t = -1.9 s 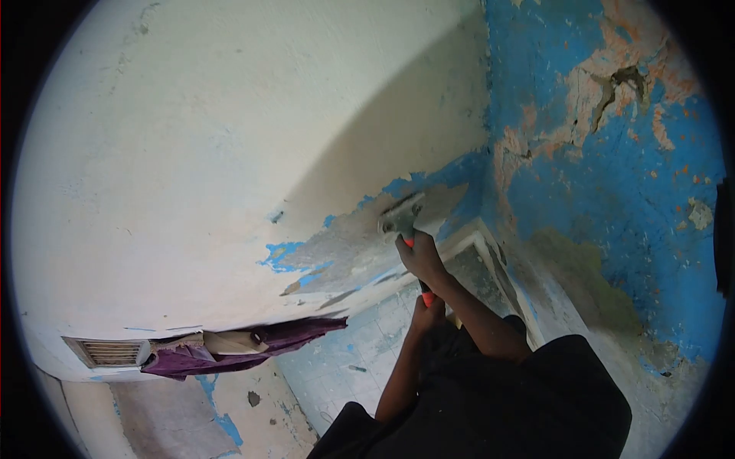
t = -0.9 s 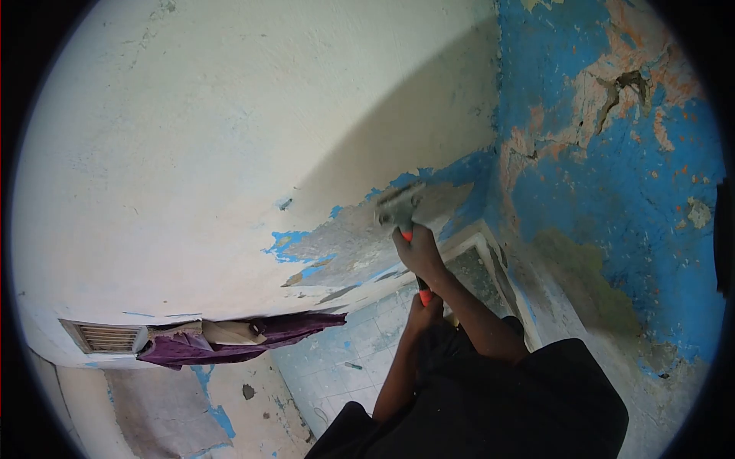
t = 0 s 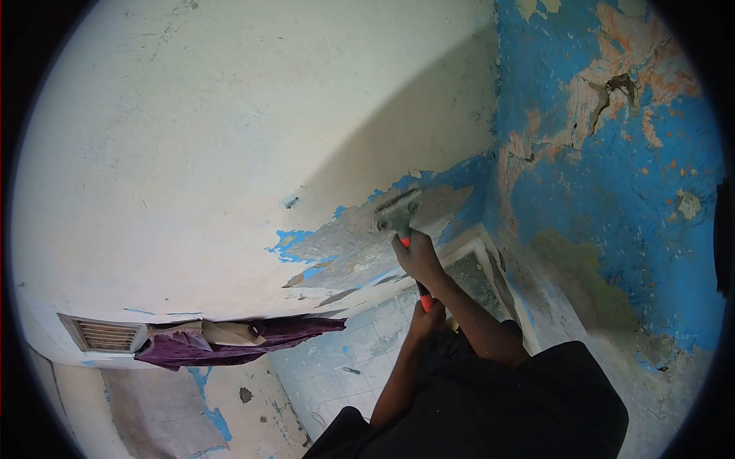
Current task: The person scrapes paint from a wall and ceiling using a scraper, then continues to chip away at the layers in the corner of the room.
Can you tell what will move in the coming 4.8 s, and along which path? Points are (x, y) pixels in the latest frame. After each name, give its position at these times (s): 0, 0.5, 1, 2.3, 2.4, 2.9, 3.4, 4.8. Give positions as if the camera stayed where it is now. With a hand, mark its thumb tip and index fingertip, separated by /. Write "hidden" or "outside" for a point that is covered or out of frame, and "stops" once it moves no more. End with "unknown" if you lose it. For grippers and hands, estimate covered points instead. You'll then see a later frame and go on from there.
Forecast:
paint scraper with orange and black handle: (405, 240) (400, 242) (400, 232) (401, 241) (401, 239) (405, 228) (400, 221) (394, 243)
right hand: (394, 238)/(402, 244) (388, 238)/(397, 246) (384, 229)/(392, 239) (403, 245)/(405, 267) (403, 243)/(405, 265) (406, 232)/(405, 255) (403, 224)/(401, 250) (387, 247)/(393, 267)

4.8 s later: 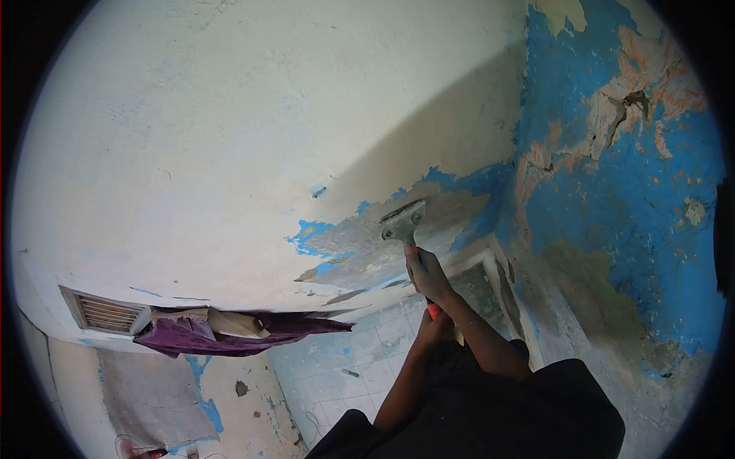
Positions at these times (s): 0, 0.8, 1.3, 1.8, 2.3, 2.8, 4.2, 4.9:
paint scraper with orange and black handle: (411, 244) (407, 248) (406, 246) (399, 242) (394, 225) (402, 230) (402, 252) (394, 254)
left hand: (446, 306)/(447, 304) (446, 305)/(447, 311) (444, 305)/(443, 311) (437, 308)/(437, 313) (440, 295)/(439, 300) (439, 295)/(439, 297) (435, 316)/(437, 322) (416, 316)/(416, 326)
right hand: (405, 246)/(410, 267) (402, 248)/(408, 268) (400, 247)/(403, 268) (392, 241)/(397, 265) (386, 228)/(394, 253) (393, 231)/(394, 249) (386, 257)/(391, 272) (372, 257)/(381, 274)

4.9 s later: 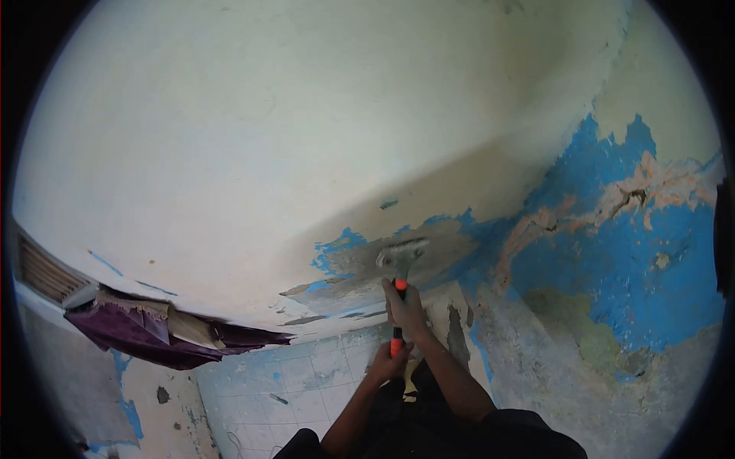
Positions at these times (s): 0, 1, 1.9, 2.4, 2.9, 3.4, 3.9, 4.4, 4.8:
paint scraper with orange and black handle: (401, 282) (452, 257) (452, 256) (460, 254) (454, 258) (466, 259) (456, 258) (459, 263) (463, 261)
left hand: (409, 345)/(404, 355) (417, 339)/(408, 318) (421, 344)/(412, 326) (430, 340)/(420, 321) (428, 342)/(416, 321) (444, 336)/(432, 317) (431, 340)/(421, 322) (438, 340)/(427, 323) (439, 335)/(430, 317)
right hand: (387, 281)/(392, 300) (459, 255)/(442, 260) (459, 254)/(441, 264) (462, 252)/(447, 262) (462, 253)/(445, 266) (470, 253)/(456, 264) (461, 253)/(447, 267) stops

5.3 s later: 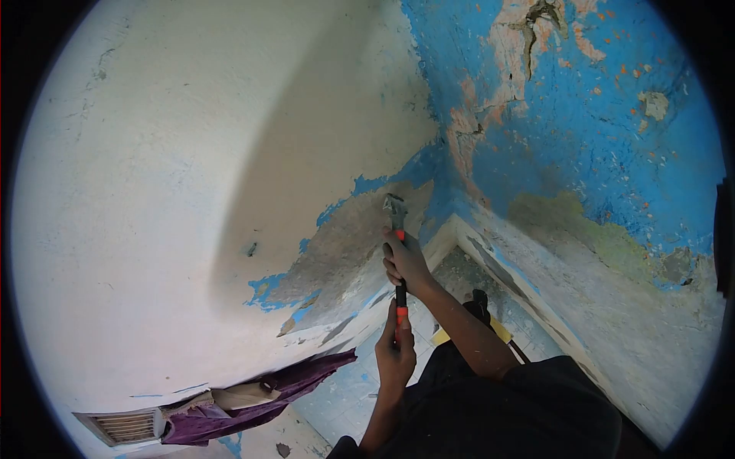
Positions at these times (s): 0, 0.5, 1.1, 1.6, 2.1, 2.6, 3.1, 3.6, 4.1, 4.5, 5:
paint scraper with orange and black handle: (400, 234) (412, 224) (405, 232) (410, 225) (410, 225) (408, 226) (413, 223) (415, 221) (414, 227) stops
left hand: (407, 322)/(394, 304) (425, 309)/(410, 290) (422, 317)/(408, 301) (415, 312)/(408, 298) (413, 308)/(406, 296) (416, 312)/(408, 297) (418, 310)/(410, 296) (419, 305)/(412, 292) (417, 307)/(409, 294) (424, 301)/(417, 291) (418, 302)/(412, 291)
right hand: (389, 228)/(391, 244) (399, 221)/(406, 238) (390, 229)/(401, 247) (406, 220)/(401, 236) (411, 223)/(402, 236) (407, 225)/(399, 242) (410, 222)/(402, 240) (414, 216)/(405, 235) (412, 224)/(404, 241) stops

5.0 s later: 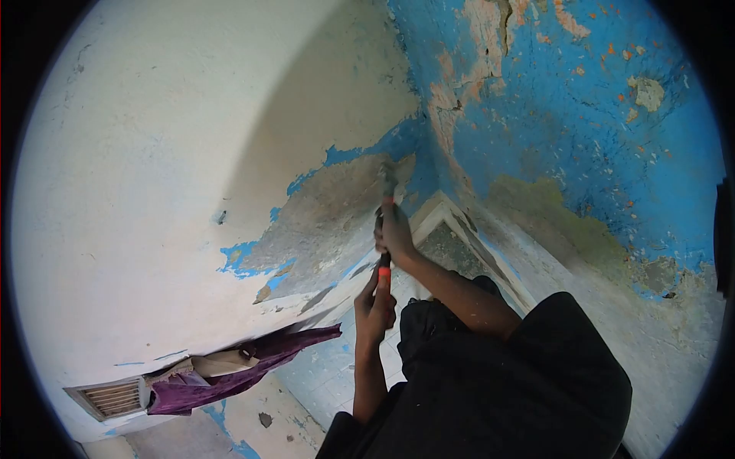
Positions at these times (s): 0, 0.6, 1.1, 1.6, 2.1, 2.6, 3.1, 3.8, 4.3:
paint scraper with orange and black handle: (388, 201) (402, 193) (405, 194) (404, 195) (403, 198) (409, 191) (388, 200) (383, 203) (390, 196)
left hand: (387, 277)/(384, 264) (393, 269)/(391, 257) (397, 269)/(399, 259) (397, 267)/(398, 257) (398, 270)/(398, 258) (400, 264)/(399, 253) (383, 280)/(383, 268) (382, 283)/(380, 270) (383, 277)/(383, 266)
right hand: (386, 197)/(380, 216) (399, 192)/(394, 210) (401, 194)/(399, 211) (401, 192)/(399, 210) (401, 192)/(399, 210) (406, 187)/(403, 204) (382, 199)/(381, 216) (380, 199)/(378, 217) (384, 190)/(382, 211)

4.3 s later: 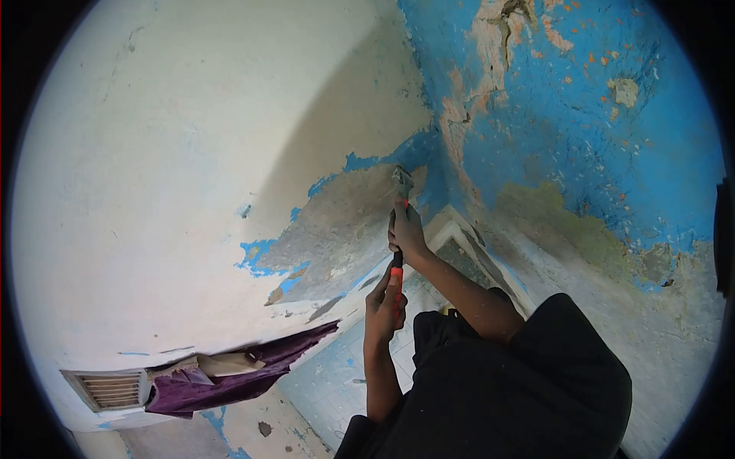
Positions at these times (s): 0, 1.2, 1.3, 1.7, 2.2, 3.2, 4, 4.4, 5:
paint scraper with orange and black handle: (403, 203) (395, 206) (395, 205) (401, 197) (415, 187) (397, 202) (396, 205) (404, 197) (400, 201)
left hand: (395, 278)/(395, 270) (393, 283)/(391, 272) (390, 285)/(389, 273) (393, 276)/(394, 266) (408, 264)/(403, 254) (398, 284)/(395, 274) (396, 284)/(397, 273) (405, 275)/(401, 265) (401, 281)/(399, 271)
right hand: (398, 198)/(396, 218) (391, 202)/(389, 225) (390, 201)/(388, 223) (395, 192)/(391, 213) (408, 185)/(404, 209) (392, 199)/(390, 223) (392, 199)/(391, 222) (400, 191)/(398, 218) (394, 198)/(391, 220)

